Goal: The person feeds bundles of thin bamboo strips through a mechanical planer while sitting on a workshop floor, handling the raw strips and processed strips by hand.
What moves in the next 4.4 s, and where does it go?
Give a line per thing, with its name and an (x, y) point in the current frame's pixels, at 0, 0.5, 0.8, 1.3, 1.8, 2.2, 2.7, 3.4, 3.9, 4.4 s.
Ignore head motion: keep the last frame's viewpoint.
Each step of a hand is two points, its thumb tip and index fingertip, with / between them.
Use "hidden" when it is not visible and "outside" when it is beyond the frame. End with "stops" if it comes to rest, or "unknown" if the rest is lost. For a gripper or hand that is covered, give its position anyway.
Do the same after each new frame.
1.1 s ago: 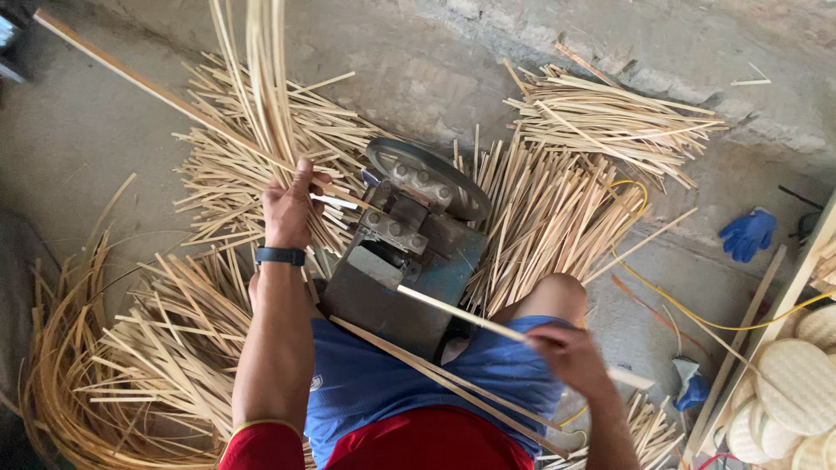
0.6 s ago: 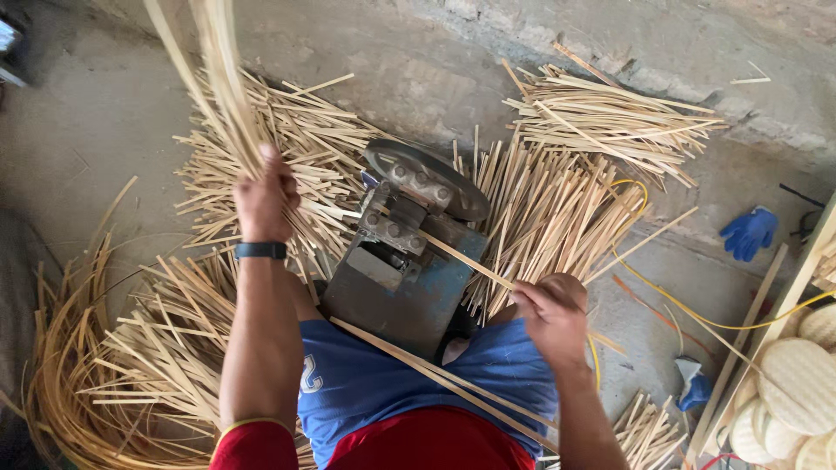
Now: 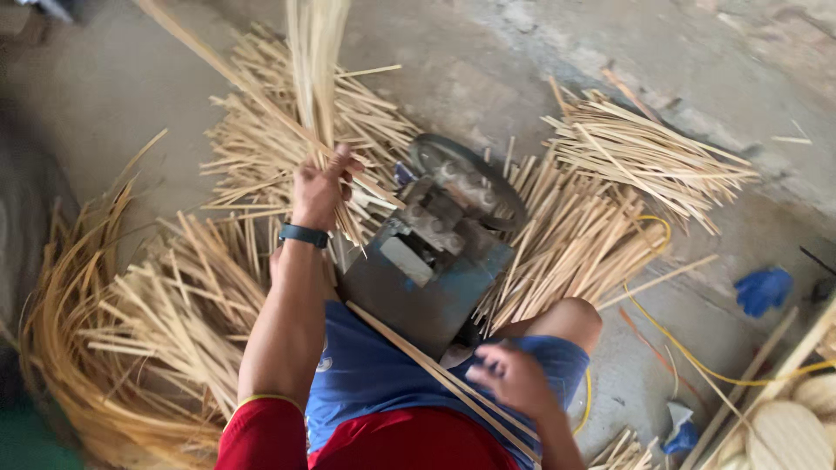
bundle of thin bamboo strips: (317, 98) (257, 116) (311, 114) (364, 106) (273, 95) (317, 98) (353, 107) (258, 149) (140, 281) hidden
flat bamboo strip: (451, 379) (507, 334) hidden hidden hidden hidden hidden hidden hidden hidden
flat bamboo strip: (447, 385) (447, 385) (447, 385) (447, 385) (537, 332) hidden hidden hidden hidden hidden
flat bamboo strip: (268, 104) (467, 248) (564, 317) hidden hidden hidden hidden hidden hidden hidden
flat bamboo strip: hidden hidden hidden (383, 171) (493, 261) (582, 334) hidden hidden hidden hidden
left hand: (341, 145)/(344, 152) (302, 160)/(305, 165) (353, 165)/(347, 166) (387, 152)/(387, 155) (318, 132)/(324, 146) (355, 152)/(352, 159) (383, 159)/(376, 158) (287, 168)/(287, 181) (185, 294)/(170, 299) (256, 261)/(224, 253)
right hand: (475, 370)/(480, 354) (535, 349)/(538, 346) (576, 326)/(580, 323) (485, 360)/(494, 361) (567, 354)/(566, 348) (584, 335)/(585, 324) (547, 299)/(557, 286) (502, 361)/(508, 352) (510, 360)/(516, 351) (516, 358)/(523, 350)

